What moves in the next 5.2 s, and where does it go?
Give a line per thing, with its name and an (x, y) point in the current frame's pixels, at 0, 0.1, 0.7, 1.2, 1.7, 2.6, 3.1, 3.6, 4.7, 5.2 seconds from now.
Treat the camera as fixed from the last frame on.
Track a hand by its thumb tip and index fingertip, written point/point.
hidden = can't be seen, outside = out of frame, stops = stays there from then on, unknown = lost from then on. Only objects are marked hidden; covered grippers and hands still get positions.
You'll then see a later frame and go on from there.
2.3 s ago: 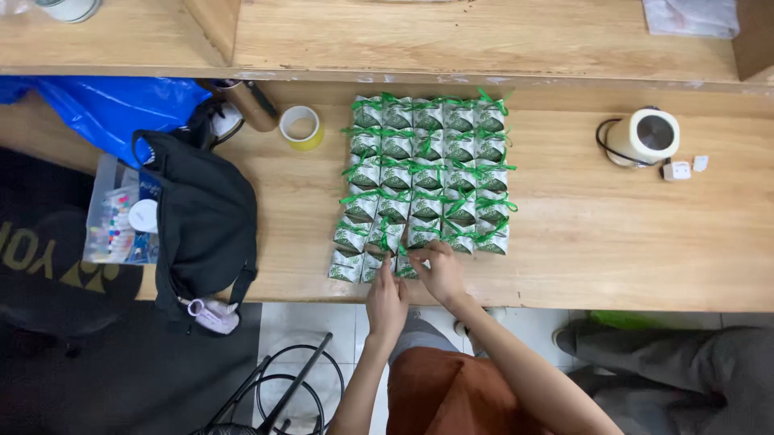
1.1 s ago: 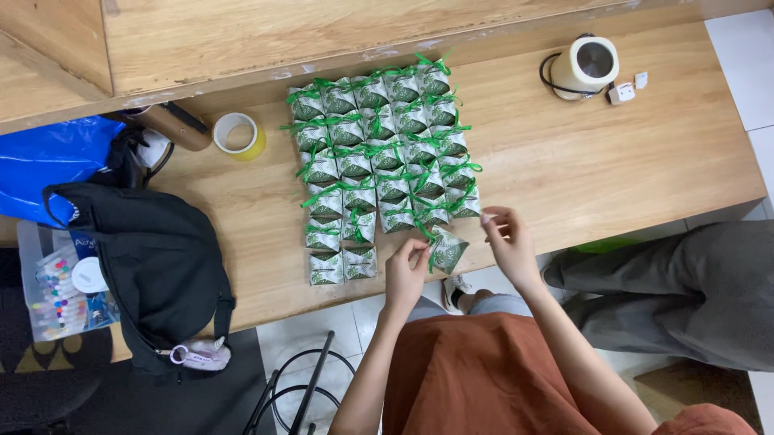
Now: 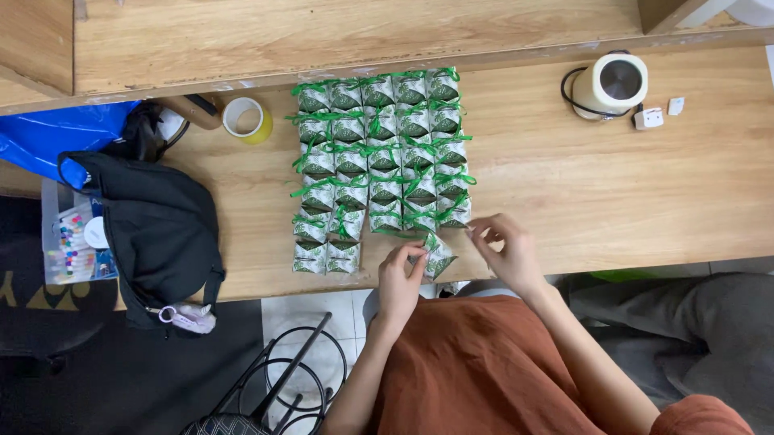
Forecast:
green and white leaf-print gift box: (435, 256) (436, 255) (439, 245) (449, 244) (446, 249) (448, 243) (451, 246) (446, 244) (387, 255) (387, 255)
green ribbon: (428, 242) (432, 237) (432, 231) (437, 230) (431, 234) (440, 229) (445, 232) (444, 233) (454, 253) (400, 302)
left hand: (425, 256)/(421, 253) (427, 256)/(424, 252) (436, 255)/(434, 250) (440, 250)/(439, 245) (435, 249)/(433, 245) (438, 241)/(434, 241) (443, 244)/(439, 244) (432, 244)/(428, 242) (442, 244)/(457, 251) (352, 265)/(366, 266)
right hand: (472, 233)/(477, 221) (446, 258)/(443, 249) (450, 251)/(449, 242) (459, 248)/(458, 238) (456, 244)/(456, 238) (453, 234)/(451, 224) (457, 235)/(461, 233) (459, 239)/(465, 238) (474, 257)/(468, 252) (433, 310)/(430, 309)

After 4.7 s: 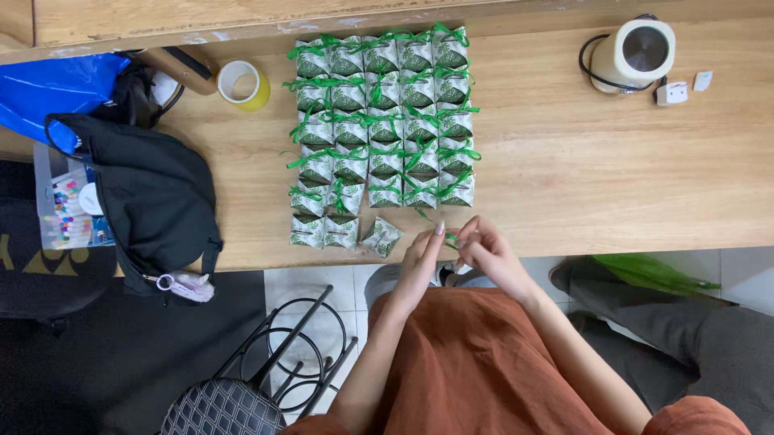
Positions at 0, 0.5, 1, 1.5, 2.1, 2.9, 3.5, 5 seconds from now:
green and white leaf-print gift box: (456, 188) (456, 188) (456, 188) (456, 188) (456, 188) (456, 188) (459, 194) (470, 211)
green ribbon: (450, 239) (393, 285) (320, 271) (341, 262) (430, 243) (477, 220) (481, 241) (465, 246)
green ribbon: (456, 184) (456, 184) (456, 184) (456, 184) (456, 184) (456, 184) (458, 188) (456, 219)
left hand: (437, 229)/(454, 236) (347, 246)/(361, 247) (325, 272)/(339, 259) (349, 269)/(367, 259) (416, 261)/(427, 274) (411, 266)/(400, 261) (449, 205)/(442, 206) (430, 251)/(414, 235)
right hand: (470, 243)/(465, 239) (425, 294)/(423, 294) (395, 247)/(383, 236) (380, 240)/(383, 238) (444, 228)/(432, 232) (546, 182)/(537, 182) (478, 203)/(482, 199) (478, 215)/(477, 204)

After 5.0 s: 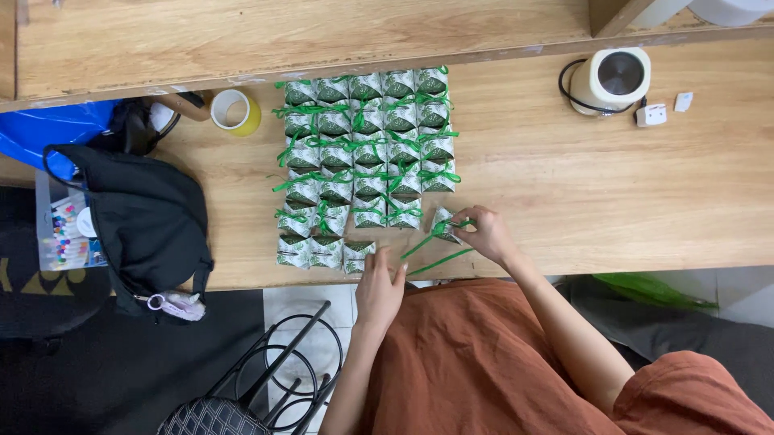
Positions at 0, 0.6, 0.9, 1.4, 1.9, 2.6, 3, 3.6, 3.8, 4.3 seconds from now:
green ribbon: (443, 260) (457, 248) (457, 251) (445, 257) (437, 258) (442, 250) (449, 229) (493, 229) (483, 228) (452, 232)
green ribbon: (433, 233) (447, 222) (449, 218) (436, 216) (438, 223) (442, 224) (451, 225) (456, 218) (453, 214) (446, 218)
left hand: (405, 266)/(390, 249) (454, 232)/(449, 207) (450, 225)/(449, 213) (438, 216)/(443, 215) (431, 220)/(434, 220) (437, 223)/(447, 220) (460, 236)/(454, 209) (454, 227)/(450, 216) (450, 218)/(448, 217) (444, 217)/(443, 222)
right hand: (455, 229)/(454, 218) (457, 214)/(455, 209) (461, 209)/(462, 206) (460, 222)/(458, 202) (454, 235)/(454, 223) (456, 231)/(456, 224) (463, 226)/(460, 219) (508, 192)/(512, 186) (485, 215)/(487, 210) (463, 230)/(464, 222)

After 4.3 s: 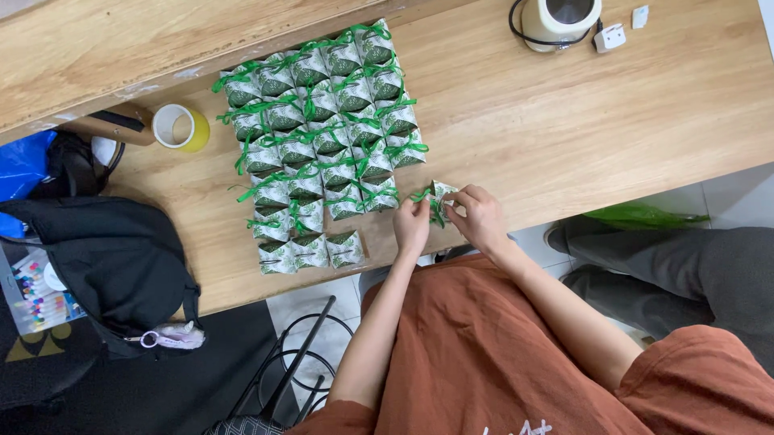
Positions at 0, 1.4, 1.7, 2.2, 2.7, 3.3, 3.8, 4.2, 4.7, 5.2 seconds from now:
green and white leaf-print gift box: (443, 202) (433, 193) (444, 191) (440, 198) (427, 202) (424, 209) (420, 215) stops
green ribbon: (438, 211) (458, 206) (463, 204) (462, 208) (519, 133) (449, 194) (417, 208) (432, 198) (421, 194) (429, 161)
green ribbon: (429, 198) (451, 191) (464, 192) (460, 184) (518, 120) (444, 189) (410, 194) (433, 193) (421, 194) (435, 153)
left hand: (428, 197)/(428, 202) (445, 204)/(413, 172) (451, 206)/(424, 174) (445, 214)/(424, 182) (444, 217)/(412, 186) (401, 160)/(436, 158) (397, 179)/(415, 163) (420, 199)/(433, 193) (414, 205)/(422, 203) (311, 270)/(326, 291)
right hand: (448, 208)/(448, 199) (471, 197)/(473, 194) (469, 201)/(473, 179) (472, 183)/(475, 178) (548, 126)/(548, 132) (467, 215)/(467, 215) (472, 210)/(453, 188) (444, 183)/(444, 133) (435, 184)/(423, 170) (625, 15)/(667, 8)

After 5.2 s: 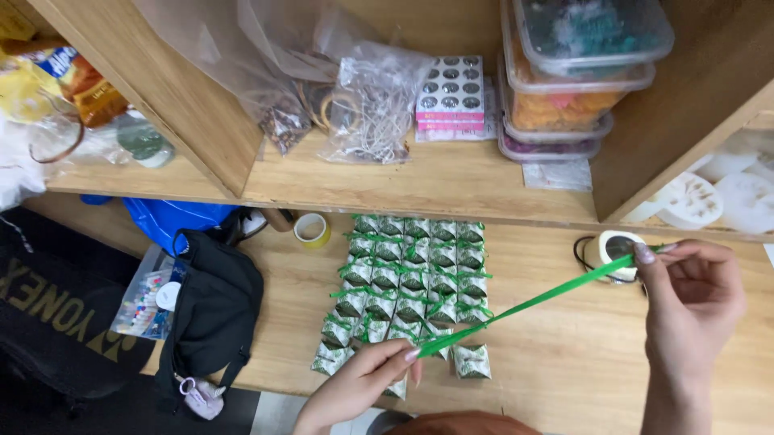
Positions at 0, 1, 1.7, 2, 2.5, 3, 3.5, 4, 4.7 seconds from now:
green and white leaf-print gift box: (397, 387) (397, 387) (397, 387) (397, 387) (387, 376) (390, 381) (443, 375) stops
green and white leaf-print gift box: (472, 361) (472, 361) (472, 361) (472, 361) (468, 360) (433, 387) (418, 380) (410, 375) (477, 324)
green ribbon: (520, 307) (400, 187) (392, 181) stops
green ribbon: (525, 303) (404, 186) (395, 181) stops
left hand: (413, 355)/(414, 378) (273, 181)/(268, 169) (345, 314)/(328, 297) (452, 366)/(448, 346) (416, 375)/(405, 366) (397, 405)/(387, 404) (379, 393)/(373, 386) (346, 381)/(347, 358) (358, 388)/(359, 384)
right hand: (649, 266)/(673, 270) (528, 203)/(528, 201) (608, 290)/(630, 291) (496, 364)/(497, 345) (477, 365)/(477, 363) (444, 395)/(446, 393) (426, 386)/(428, 377) (409, 389)/(410, 367) (426, 388)/(429, 382)

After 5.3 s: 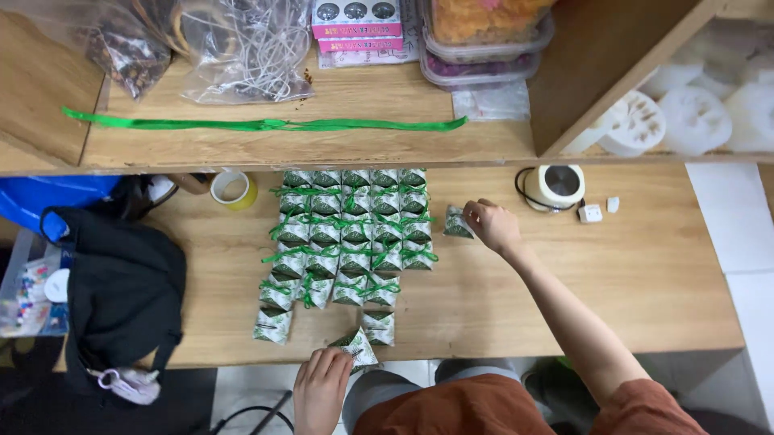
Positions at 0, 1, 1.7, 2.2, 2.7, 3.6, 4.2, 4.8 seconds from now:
green and white leaf-print gift box: (379, 327) (379, 327) (379, 327) (379, 327) (373, 333) (453, 226) (446, 222) (446, 222)
green and white leaf-print gift box: (460, 221) hidden hidden (438, 174) stops
green and white leaf-print gift box: (357, 350) (445, 309) (442, 202) (440, 195) stops
green and white leaf-print gift box: (272, 325) (272, 325) (272, 325) (272, 325) (274, 320) (291, 343) (423, 304) (451, 253)
left hand: (351, 364)/(345, 363) (446, 316)/(443, 314) (390, 374)/(370, 340) (368, 368)/(347, 349) (267, 338)/(244, 306) (289, 353)/(290, 350) (417, 314)/(423, 304) (436, 336)/(426, 318)
right hand: (466, 217)/(469, 216) (459, 341)/(443, 292) (448, 213)/(459, 187) (423, 265)/(430, 250) (382, 344)/(377, 328) (458, 229)/(459, 226) (465, 322)/(435, 274) (457, 270)/(465, 229)

